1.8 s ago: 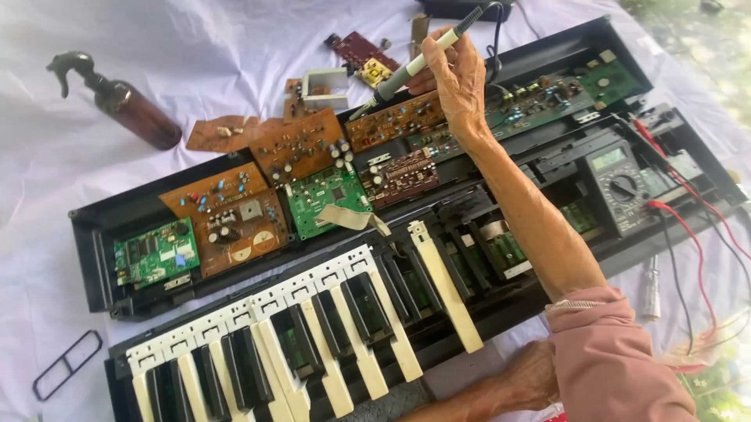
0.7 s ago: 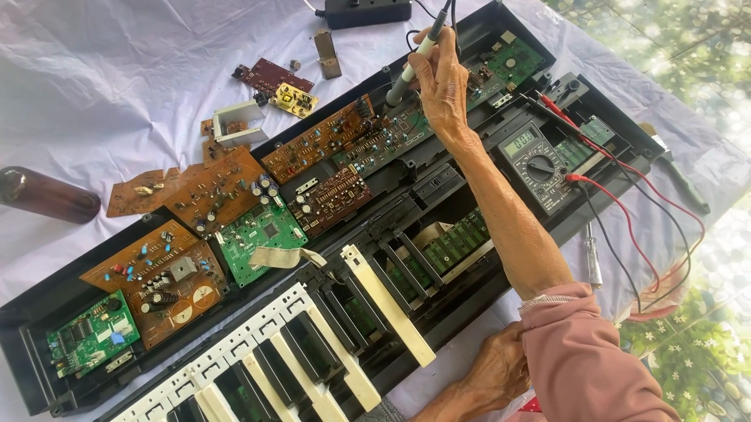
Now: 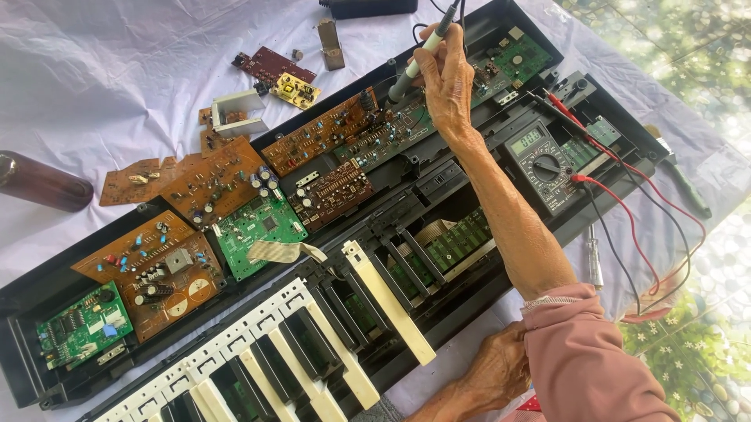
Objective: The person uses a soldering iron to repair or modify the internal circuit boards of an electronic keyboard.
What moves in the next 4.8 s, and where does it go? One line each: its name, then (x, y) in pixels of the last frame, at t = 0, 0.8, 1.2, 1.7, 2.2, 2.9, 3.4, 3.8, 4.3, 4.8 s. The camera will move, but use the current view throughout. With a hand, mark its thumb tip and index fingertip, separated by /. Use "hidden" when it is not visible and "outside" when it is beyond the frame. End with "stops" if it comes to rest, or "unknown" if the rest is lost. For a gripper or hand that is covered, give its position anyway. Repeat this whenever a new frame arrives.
grey and white soldering iron: (417, 64) (413, 68) (411, 72) (406, 74) stops
right hand: (412, 51)/(424, 32) (408, 59)/(429, 31) (405, 60)/(427, 31) (397, 65)/(419, 35) (390, 67)/(419, 32) (399, 61)/(424, 36) (396, 64)/(421, 37) (393, 65)/(416, 35) (398, 63)/(421, 36) (392, 67)/(414, 38)

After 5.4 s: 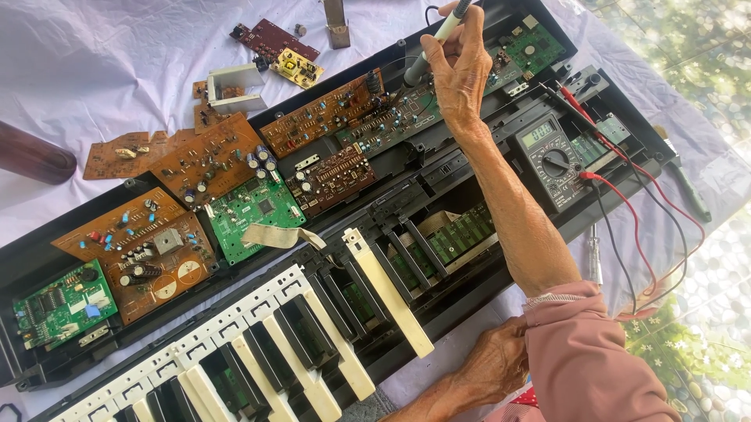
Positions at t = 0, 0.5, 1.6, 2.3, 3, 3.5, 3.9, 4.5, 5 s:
grey and white soldering iron: (427, 55) (422, 57) (419, 58) (416, 61) (411, 63) (408, 65) (406, 66) (415, 64) (421, 61)
left hand: (526, 364)/(550, 345) (525, 362)/(546, 348) (524, 363)/(542, 351) (524, 363)/(538, 356) (526, 364)/(533, 361) (526, 362)/(536, 359) (526, 362)/(537, 358) (525, 364)/(548, 350) (526, 363)/(541, 357)
right hand: (419, 38)/(445, 8) (414, 41)/(441, 9) (410, 43)/(438, 8) (408, 45)/(436, 13) (405, 49)/(431, 16) (401, 51)/(428, 18) (399, 52)/(424, 21) (410, 48)/(441, 9) (417, 43)/outside

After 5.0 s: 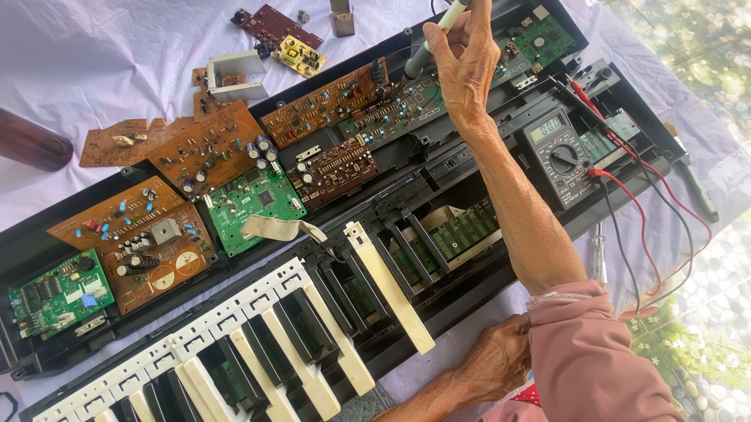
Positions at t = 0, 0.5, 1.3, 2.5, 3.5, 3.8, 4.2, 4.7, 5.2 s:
grey and white soldering iron: (428, 47) (463, 27) (447, 30) (552, 5) (547, 16) (537, 26) (535, 31) (529, 43) (529, 47)
left hand: (528, 358)/(543, 352) (526, 359)/(549, 345) (531, 345)/(546, 334) (536, 327)/(545, 325) stops
right hand: (424, 28)/outside (461, 4)/outside (453, 1)/outside outside outside (557, 4)/(562, 4) (581, 3)/(585, 5) (587, 10)/(591, 15) (589, 21)/(604, 15)

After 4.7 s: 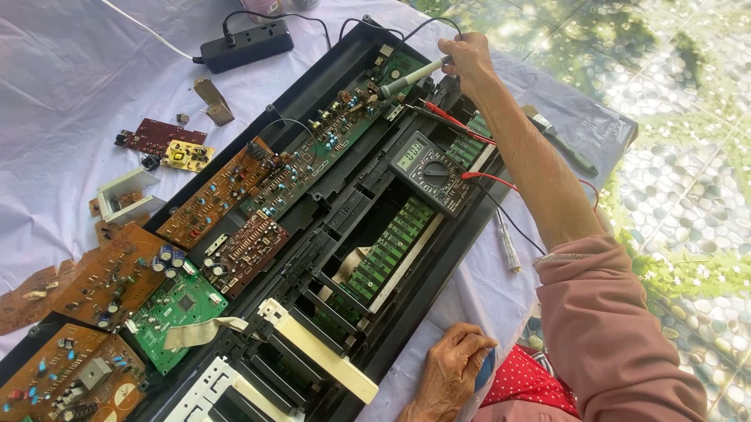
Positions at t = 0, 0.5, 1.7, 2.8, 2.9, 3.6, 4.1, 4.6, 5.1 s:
grey and white soldering iron: (408, 80) (409, 83) (415, 84) (404, 78) (405, 81) (401, 69) (414, 55) stops
right hand: (442, 41)/(450, 42) (448, 50)/(461, 39) (513, 272)/(510, 257) (413, 78)/(404, 73) (412, 81)/(403, 75) (414, 62)/(405, 60) (421, 53)/(415, 47) stops

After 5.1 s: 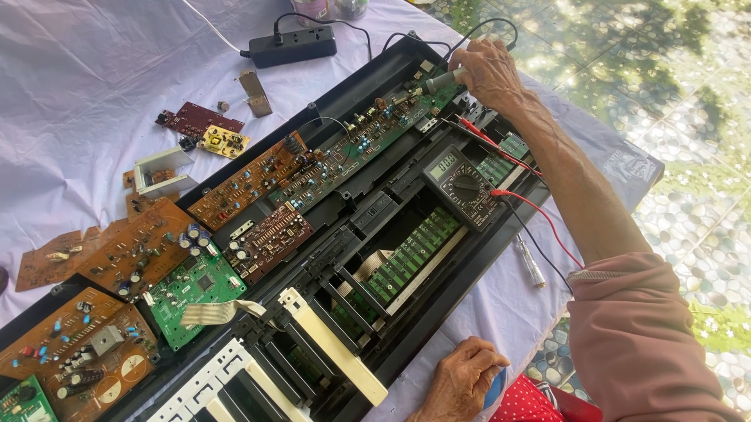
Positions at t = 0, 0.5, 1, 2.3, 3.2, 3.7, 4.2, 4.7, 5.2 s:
grey and white soldering iron: (449, 79) (459, 78) (453, 86) (442, 96) (441, 99) (439, 98) (427, 69) stops
right hand: (459, 72)/(456, 70) (464, 75)/(462, 69) (461, 79)/(456, 75) (449, 90)/(442, 89) (470, 69)/(471, 66) (490, 67)/(492, 80) (480, 18)/(472, 20) (432, 66)/(430, 58) (440, 62)/(443, 50)

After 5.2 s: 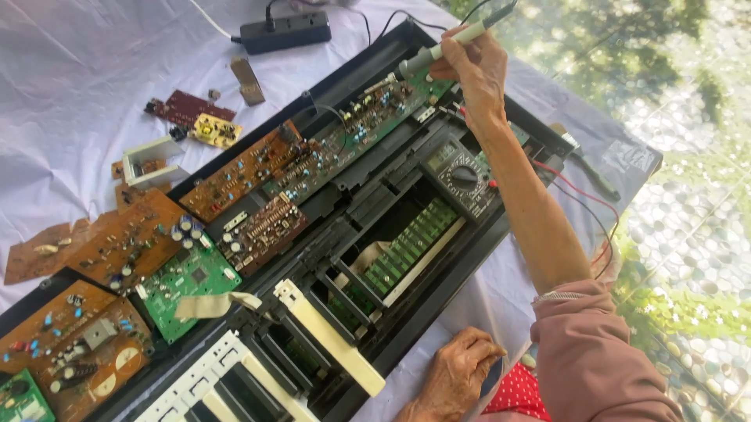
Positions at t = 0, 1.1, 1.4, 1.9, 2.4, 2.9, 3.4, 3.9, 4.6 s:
grey and white soldering iron: (432, 54) (432, 63) (409, 77) (417, 62) (420, 64) stops
right hand: (441, 45)/(445, 33) (442, 50)/(443, 44) (422, 64)/(424, 56) (426, 50)/(430, 44) (427, 50)/(435, 43) (430, 52)/(438, 44) (433, 52)/(442, 45) stops

